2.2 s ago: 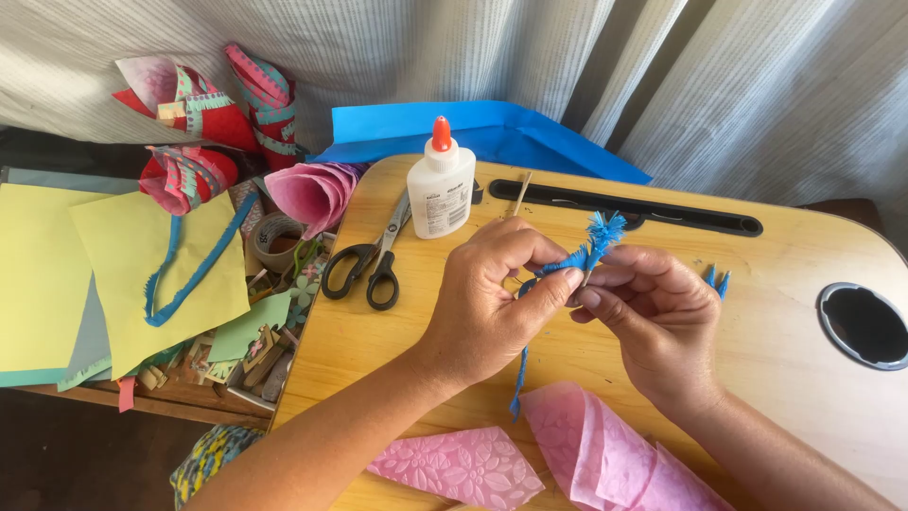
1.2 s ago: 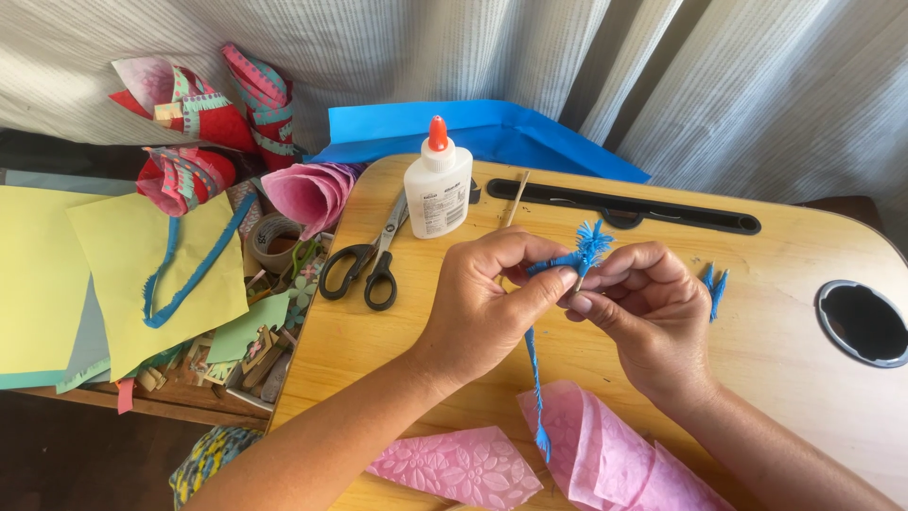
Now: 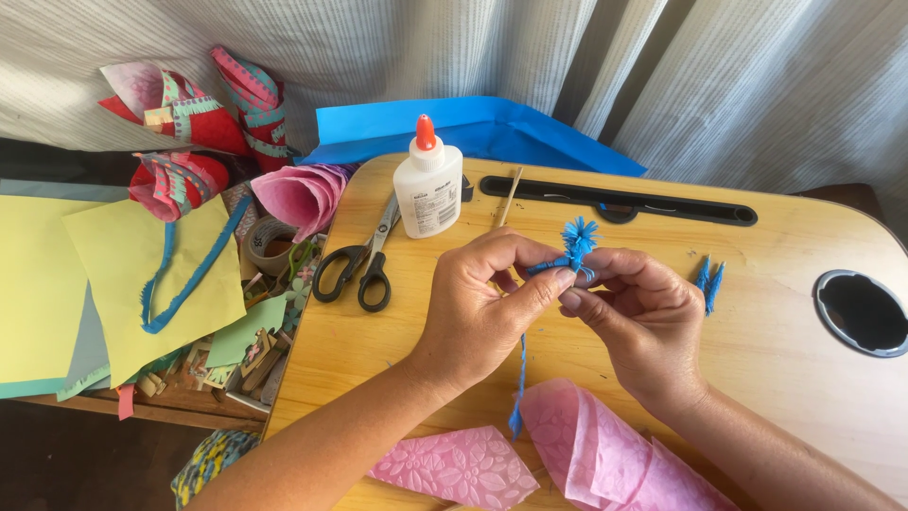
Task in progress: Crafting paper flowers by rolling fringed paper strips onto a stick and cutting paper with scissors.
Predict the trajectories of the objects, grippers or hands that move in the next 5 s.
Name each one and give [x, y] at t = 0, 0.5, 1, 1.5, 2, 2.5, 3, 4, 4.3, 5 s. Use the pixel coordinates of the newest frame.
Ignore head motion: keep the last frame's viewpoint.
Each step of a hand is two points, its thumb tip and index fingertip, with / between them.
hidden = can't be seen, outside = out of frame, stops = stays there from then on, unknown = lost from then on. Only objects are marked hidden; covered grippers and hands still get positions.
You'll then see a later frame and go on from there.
right hand: [567, 296]/[586, 262] [567, 295]/[583, 271] [568, 295]/[588, 270] [575, 292]/[592, 262] [576, 296]/[585, 260] [579, 295]/[589, 256] [576, 297]/[589, 264] [577, 288]/[602, 273] [582, 287]/[605, 272] [567, 295]/[584, 273]

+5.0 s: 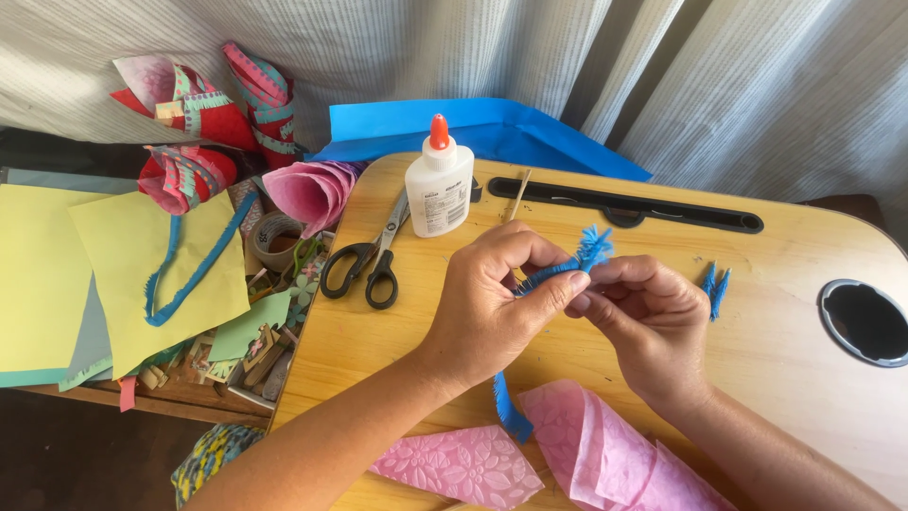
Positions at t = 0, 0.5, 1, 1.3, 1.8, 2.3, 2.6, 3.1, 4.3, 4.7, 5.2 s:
right hand: [575, 297]/[593, 276] [589, 288]/[607, 266] [574, 307]/[596, 276] [581, 296]/[600, 272] [582, 298]/[598, 276] [586, 294]/[605, 271] [587, 294]/[606, 274] [587, 292]/[607, 263] [585, 302]/[598, 274] stops

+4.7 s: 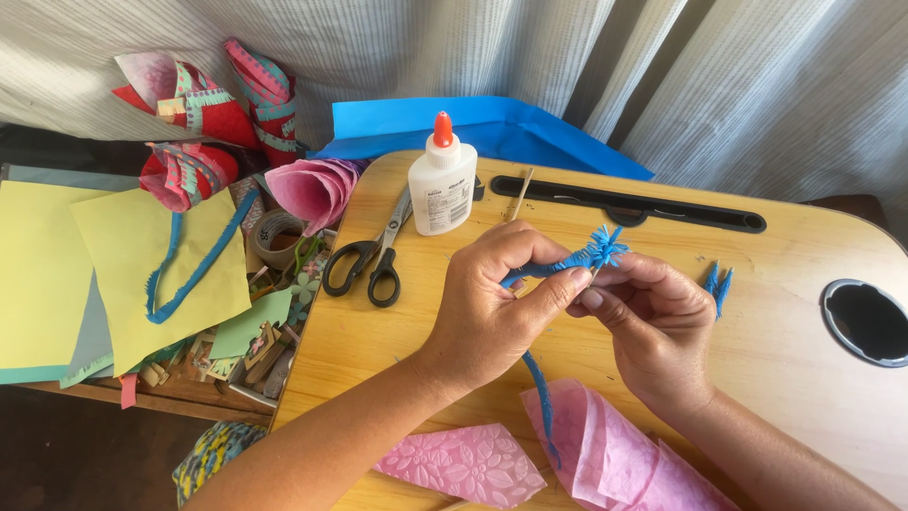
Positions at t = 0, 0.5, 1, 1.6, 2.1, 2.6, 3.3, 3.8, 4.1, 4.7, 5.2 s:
thin wooden stick: [592, 277] [592, 278] [587, 279] [584, 281] [576, 288] [584, 282] stops
left hand: [583, 271]/[575, 284] [582, 269]/[575, 284] [581, 266]/[578, 277] [577, 271]/[574, 265] [569, 261]/[565, 263] [572, 265]/[563, 270] [579, 271]/[573, 281] stops
right hand: [592, 301]/[609, 263] [589, 307]/[604, 267] [585, 307]/[598, 267] [582, 310]/[598, 265] [582, 313]/[595, 264] [587, 308]/[606, 261] [585, 303]/[591, 269] [581, 300]/[590, 288] stops

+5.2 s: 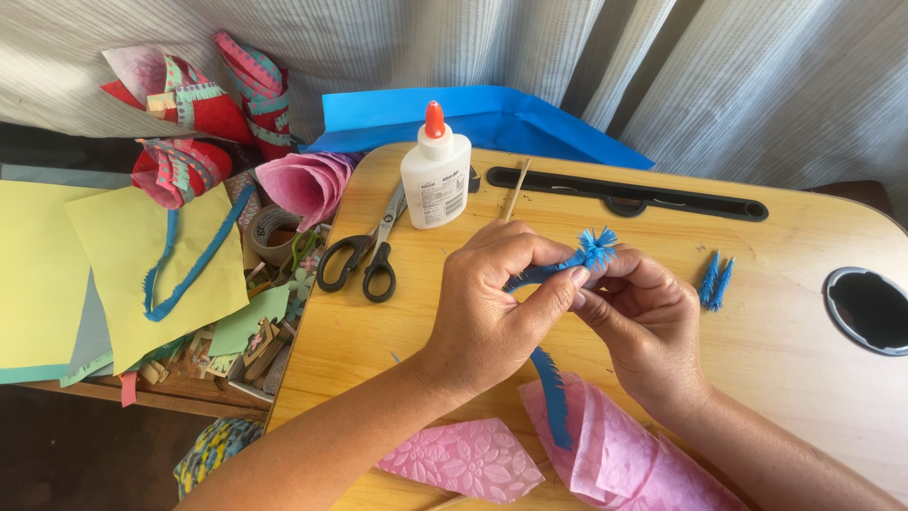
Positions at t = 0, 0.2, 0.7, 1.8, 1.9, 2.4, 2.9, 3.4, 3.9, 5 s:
left hand: [580, 267]/[575, 274] [582, 269]/[576, 276] [590, 273]/[568, 279] [582, 268]/[569, 266] [583, 267]/[573, 264] [581, 271]/[571, 264] [581, 279]/[555, 231] [587, 283]/[559, 239] [586, 283]/[563, 240] [581, 272]/[552, 212]
right hand: [572, 299]/[589, 279] [571, 298]/[586, 279] [576, 302]/[597, 280] [576, 303]/[586, 277] [577, 300]/[586, 276] [583, 295]/[594, 267] [582, 298]/[593, 259] [578, 300]/[592, 273] [577, 298]/[593, 274] [585, 294]/[600, 256]

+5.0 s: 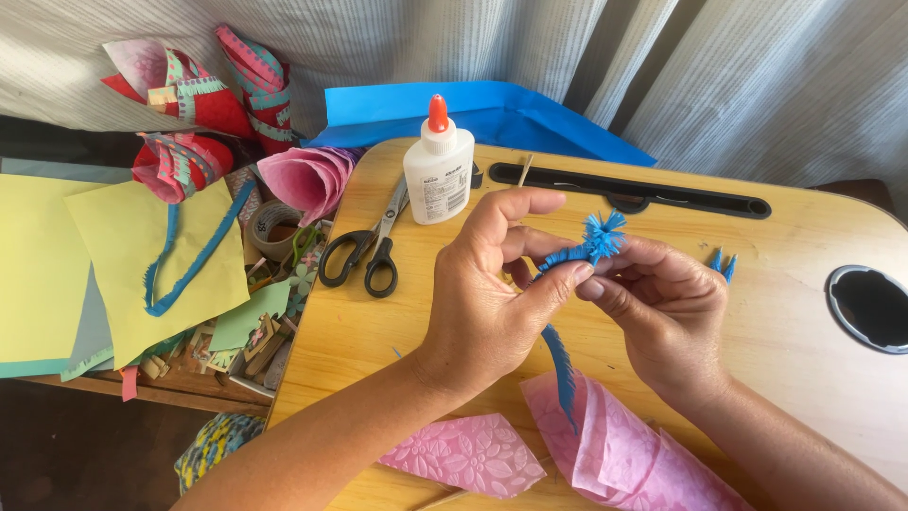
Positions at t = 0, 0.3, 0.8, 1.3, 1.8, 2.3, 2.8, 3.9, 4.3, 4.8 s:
right hand: [588, 290]/[604, 253] [591, 293]/[607, 254] [590, 292]/[609, 253] [585, 291]/[608, 262] [591, 290]/[596, 243] [595, 282]/[608, 234] [592, 286]/[620, 244] [597, 290]/[609, 238] [600, 284]/[632, 235] [596, 288]/[631, 237]

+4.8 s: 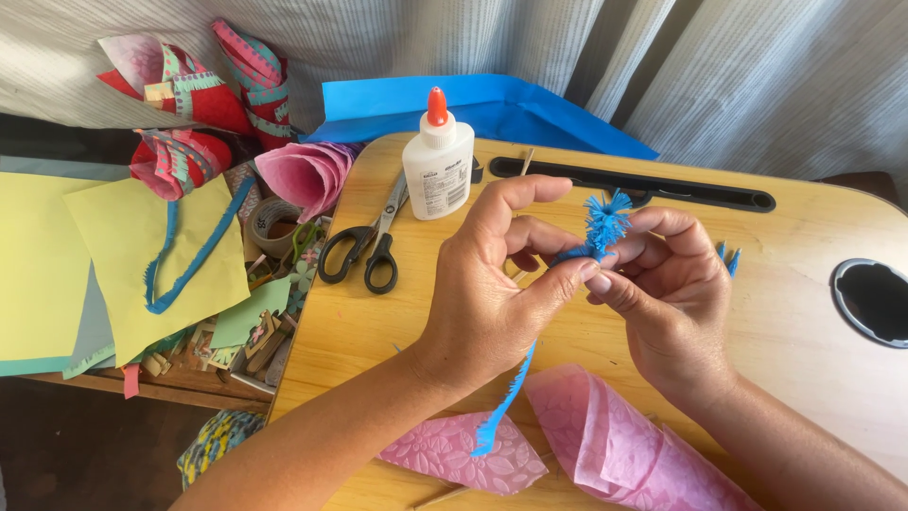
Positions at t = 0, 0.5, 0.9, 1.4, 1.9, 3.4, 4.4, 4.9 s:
left hand: [588, 264]/[564, 196] [591, 265]/[566, 200] [594, 271]/[568, 203] [578, 258]/[559, 193] [567, 258]/[554, 185] [587, 271]/[567, 204] [579, 271]/[566, 178] [575, 269]/[563, 184]
right hand: [597, 283]/[633, 231] [594, 281]/[629, 235] [588, 282]/[616, 236] [604, 275]/[616, 242] [609, 270]/[609, 235] [591, 279]/[622, 262] [601, 279]/[619, 238] [594, 279]/[617, 243]

